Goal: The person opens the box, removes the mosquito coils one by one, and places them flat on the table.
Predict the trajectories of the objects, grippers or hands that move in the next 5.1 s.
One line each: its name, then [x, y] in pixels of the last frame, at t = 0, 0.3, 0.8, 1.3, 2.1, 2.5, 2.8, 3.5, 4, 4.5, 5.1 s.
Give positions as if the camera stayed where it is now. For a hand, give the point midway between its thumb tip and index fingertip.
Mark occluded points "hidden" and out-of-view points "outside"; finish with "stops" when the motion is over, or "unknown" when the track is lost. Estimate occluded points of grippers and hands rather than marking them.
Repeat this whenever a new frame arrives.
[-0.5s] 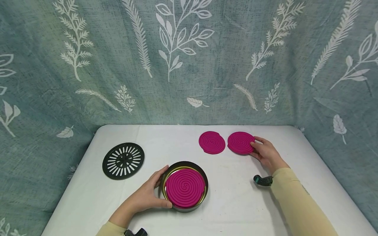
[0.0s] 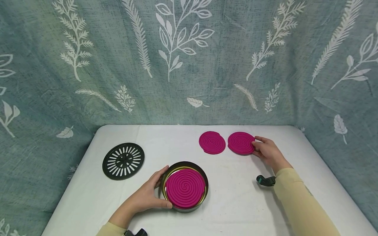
right hand: [256, 138] [258, 137] [260, 135] [260, 135] [260, 135] [260, 136] [260, 137] [254, 141] [242, 146] [233, 150] [223, 154]

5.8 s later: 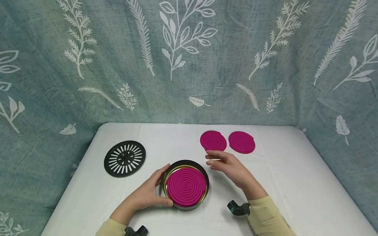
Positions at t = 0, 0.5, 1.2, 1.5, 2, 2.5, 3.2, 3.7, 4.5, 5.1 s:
right hand: [211, 156] [203, 161] [194, 168] [194, 168] [194, 167] [196, 163] [197, 162] [196, 162] [198, 168] [199, 171]

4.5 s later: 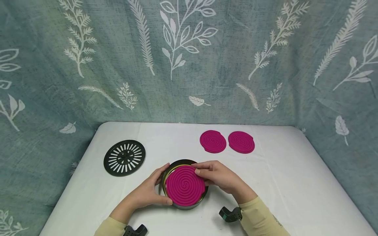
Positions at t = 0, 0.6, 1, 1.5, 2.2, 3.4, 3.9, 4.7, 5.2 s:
magenta spiral mosquito coil: [185, 186] [186, 186] [187, 183] [193, 174] [212, 163] [242, 146] [254, 142] [265, 139] [271, 138]
right hand: [197, 168] [199, 170] [201, 168] [209, 162] [228, 155] [258, 143] [268, 141] [280, 139] [285, 138]

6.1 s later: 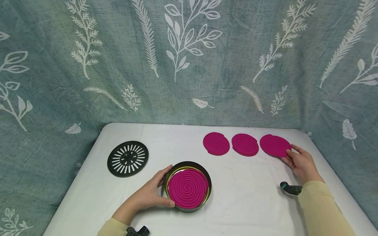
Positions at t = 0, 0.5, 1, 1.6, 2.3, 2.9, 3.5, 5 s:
right hand: [290, 146] [290, 147] [294, 148] [294, 149] [288, 141] [267, 137] [248, 140] [207, 161]

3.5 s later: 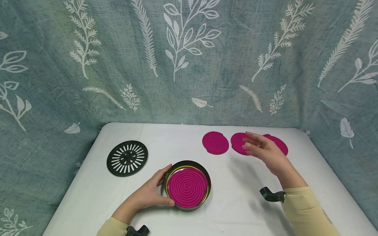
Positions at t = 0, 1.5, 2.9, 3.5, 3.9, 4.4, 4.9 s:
right hand: [247, 139] [206, 160] [194, 164] [195, 160] [194, 162] [195, 165] [198, 169]

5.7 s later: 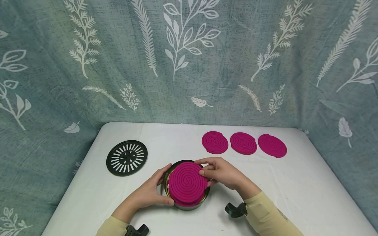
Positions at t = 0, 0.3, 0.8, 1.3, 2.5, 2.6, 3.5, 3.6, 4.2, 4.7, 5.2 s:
magenta spiral mosquito coil: [188, 182] [189, 176] [198, 166] [211, 161] [223, 166] [223, 166] [220, 170] stops
right hand: [201, 166] [205, 162] [214, 156] [227, 154] [240, 161] [240, 162] [237, 165] [237, 165] [240, 166] [243, 166] [243, 166]

